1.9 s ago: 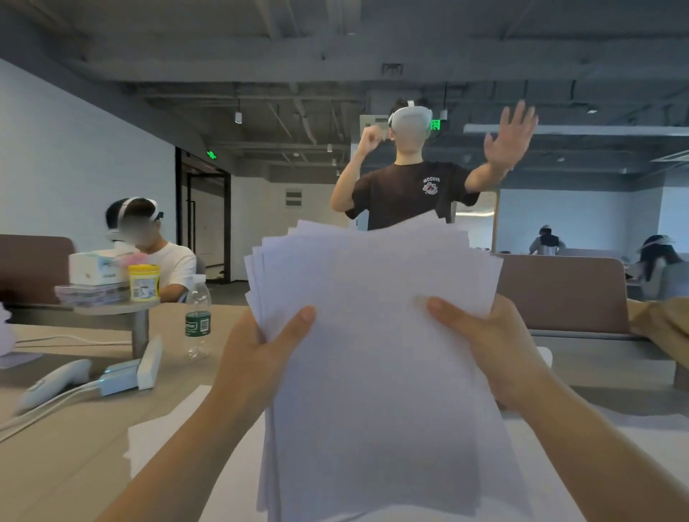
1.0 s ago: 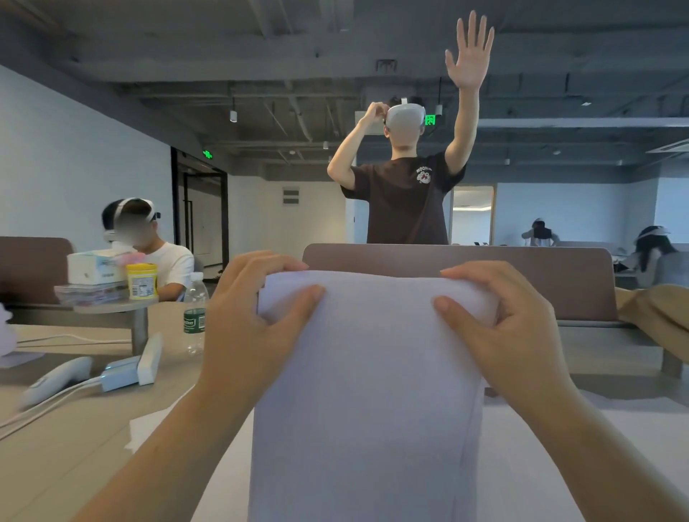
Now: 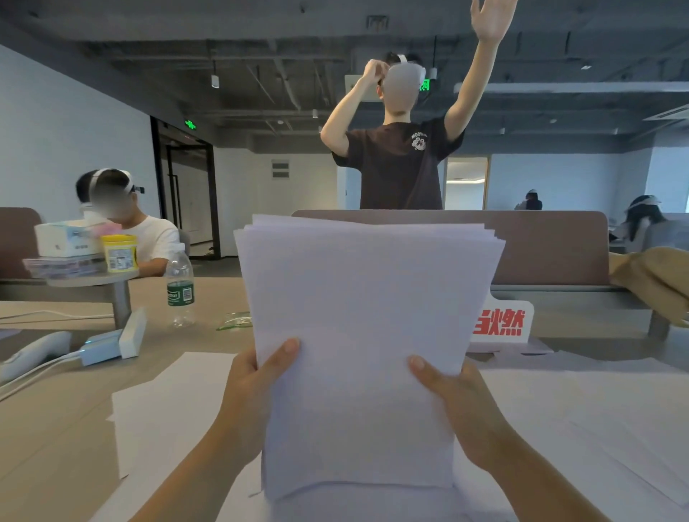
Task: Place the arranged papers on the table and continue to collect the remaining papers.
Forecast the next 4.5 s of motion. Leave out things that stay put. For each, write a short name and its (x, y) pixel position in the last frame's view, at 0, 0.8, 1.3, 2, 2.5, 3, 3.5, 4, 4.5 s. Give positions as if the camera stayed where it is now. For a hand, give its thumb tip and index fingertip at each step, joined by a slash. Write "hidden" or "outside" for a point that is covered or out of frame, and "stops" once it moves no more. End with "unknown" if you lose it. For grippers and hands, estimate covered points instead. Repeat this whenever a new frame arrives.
stack of white paper: (364, 355) (357, 424) (357, 423) (286, 430) (281, 445) (281, 447) (289, 443) (252, 436) (128, 471)
fanned white paper sheets: (172, 420) (172, 420) (172, 420) (116, 425) (72, 443) (28, 442) outside outside outside
left hand: (296, 344)/(315, 340) (317, 408)/(322, 425) (215, 382)/(199, 380) (189, 405)/(183, 380) (161, 415)/(147, 406) (143, 425)/(147, 425) (94, 411)/(108, 402) outside (61, 420)/(60, 453)
right hand: (407, 360)/(402, 341) (409, 401)/(393, 401) (379, 405)/(399, 414) (327, 425)/(321, 422) (321, 431)/(312, 438) (321, 431)/(312, 438) (331, 424)/(324, 430) (293, 424)/(284, 427) (192, 436)/(182, 439)

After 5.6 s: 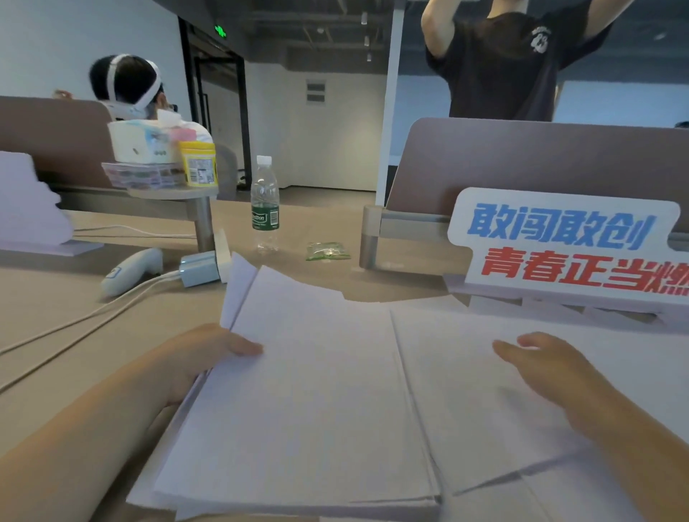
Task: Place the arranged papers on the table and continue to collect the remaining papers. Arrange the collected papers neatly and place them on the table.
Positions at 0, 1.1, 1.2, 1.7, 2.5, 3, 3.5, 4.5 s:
stack of white paper: (307, 393) (280, 431) (270, 441) (314, 402) (208, 437) (216, 473) (234, 456) (245, 443)
white paper sheet: (479, 398) (365, 318) (351, 364) (318, 393) hidden hidden hidden hidden
few white paper sheets: hidden hidden (558, 463) (479, 438) (440, 445) (296, 519) (301, 472) (252, 451)
few white paper sheets: hidden hidden hidden hidden hidden hidden (511, 428) (483, 433)
left hand: (268, 351)/(257, 352) (273, 314)/(277, 339) (254, 293)/(283, 318) (271, 370)/(255, 347) (137, 407)/(117, 384) (169, 385)/(186, 401) (209, 408)/(186, 391) (185, 407)/(159, 379)
right hand: (491, 341)/(514, 340) (428, 336)/(436, 331) (403, 381)/(419, 375) (424, 363)/(440, 340) (403, 423)/(431, 392) (240, 400)/(274, 407) (318, 420)/(362, 413) (352, 414)/(411, 361)

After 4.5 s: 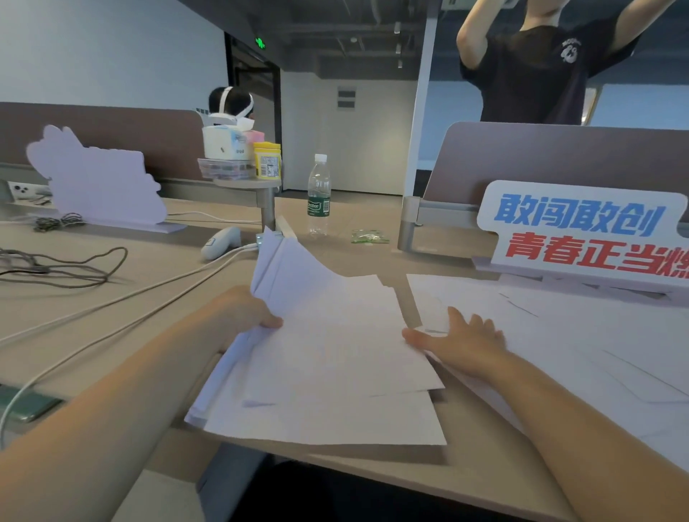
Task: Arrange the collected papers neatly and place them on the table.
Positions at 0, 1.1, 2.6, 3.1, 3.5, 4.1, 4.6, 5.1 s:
stack of white paper: (323, 355) (349, 335) (354, 321) (363, 325) (382, 323) (390, 322) (381, 327) (370, 324)
few white paper sheets: (501, 344) (476, 291) (402, 327) (384, 330) (383, 336) (392, 336) (410, 333) (404, 321)
left hand: (286, 322)/(262, 309) (295, 311)/(278, 297) (334, 283)/(309, 282) (347, 307)/(305, 280) (342, 300)/(302, 291) (337, 296)/(314, 276) (340, 299)/(311, 282) (353, 316)/(320, 286)
right hand: (404, 333)/(446, 307) (397, 289)/(395, 286) (455, 308)/(480, 324) (413, 308)/(425, 313) (439, 300)/(437, 311) (461, 303)/(454, 319) (494, 311)/(487, 316) (441, 278)/(439, 283)

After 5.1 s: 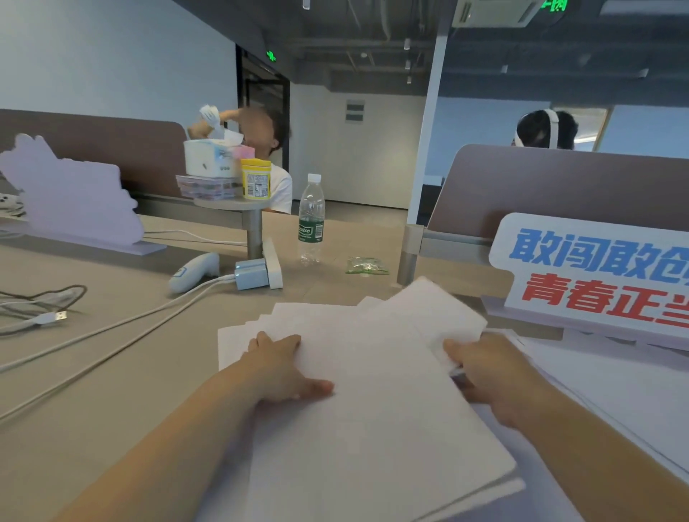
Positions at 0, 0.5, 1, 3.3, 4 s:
few white paper sheets: (398, 387) (407, 176) (323, 392) hidden hidden
few white paper sheets: hidden (524, 427) (524, 427) (522, 137) (368, 365)
left hand: (334, 384)/(298, 336) (303, 310)/(298, 300) (299, 325)/(287, 297) (372, 313)/(362, 317) (269, 327)/(268, 318)
right hand: (446, 340)/(443, 345) (484, 246)/(454, 212) (512, 375)/(519, 355) (639, 99)/(650, 108) (481, 371)/(476, 374)

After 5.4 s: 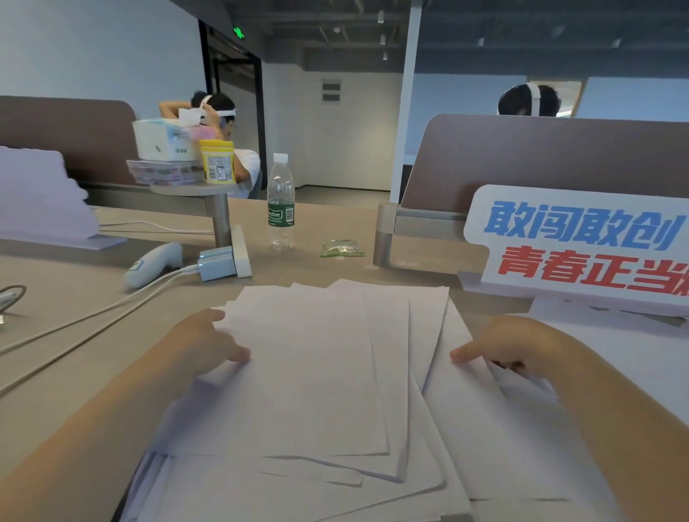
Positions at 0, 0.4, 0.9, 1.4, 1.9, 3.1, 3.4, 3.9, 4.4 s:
stack of white paper: (307, 398) (307, 398) (307, 398) (307, 398) (323, 389) (311, 415) (308, 406) (312, 396) (315, 393)
few white paper sheets: (490, 414) (480, 378) (564, 149) (361, 382) (335, 379) (328, 428) (319, 403) hidden hidden
left hand: (248, 352)/(225, 314) (253, 350)/(230, 317) (258, 330)/(240, 314) (244, 309)/(225, 308) (257, 314)/(230, 329) (277, 344)/(255, 315) (277, 344)/(254, 317) (259, 333)/(233, 314) (246, 314)/(224, 321)
right hand: (450, 358)/(480, 354) (461, 334)/(465, 322) outside/(607, 20) (435, 322)/(440, 319) (399, 328)/(403, 326) (314, 474)/(285, 345) (307, 429)/(297, 330) (363, 306)/(383, 290) (389, 336)/(394, 350)

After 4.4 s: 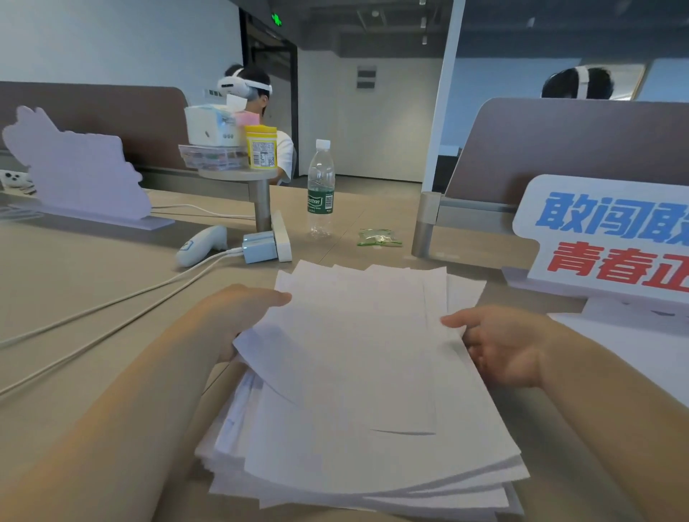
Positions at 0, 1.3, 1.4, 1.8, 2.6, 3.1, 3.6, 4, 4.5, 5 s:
stack of white paper: (366, 377) (476, 166) (507, 83) (530, 163) hidden hidden hidden (630, 36) (641, 60) hidden
left hand: (294, 296)/(271, 302) (331, 210)/(326, 240) (338, 178)/(331, 212) (363, 173)/(359, 160) (402, 95)/(362, 78) (396, 91)/(364, 44) (408, 72)/(359, 66) (344, 66)/(312, 59) (368, 156)/(356, 148) (426, 128)/(374, 77)
right hand: (436, 327)/(438, 342) (514, 197)/(512, 181) (535, 164)/(536, 162) (583, 167)/(538, 161) outside/(659, 81) (605, 79)/(664, 52) (609, 82)/(632, 44) (581, 201)/(515, 180) (581, 104)/(610, 130) (634, 86)/(660, 65)

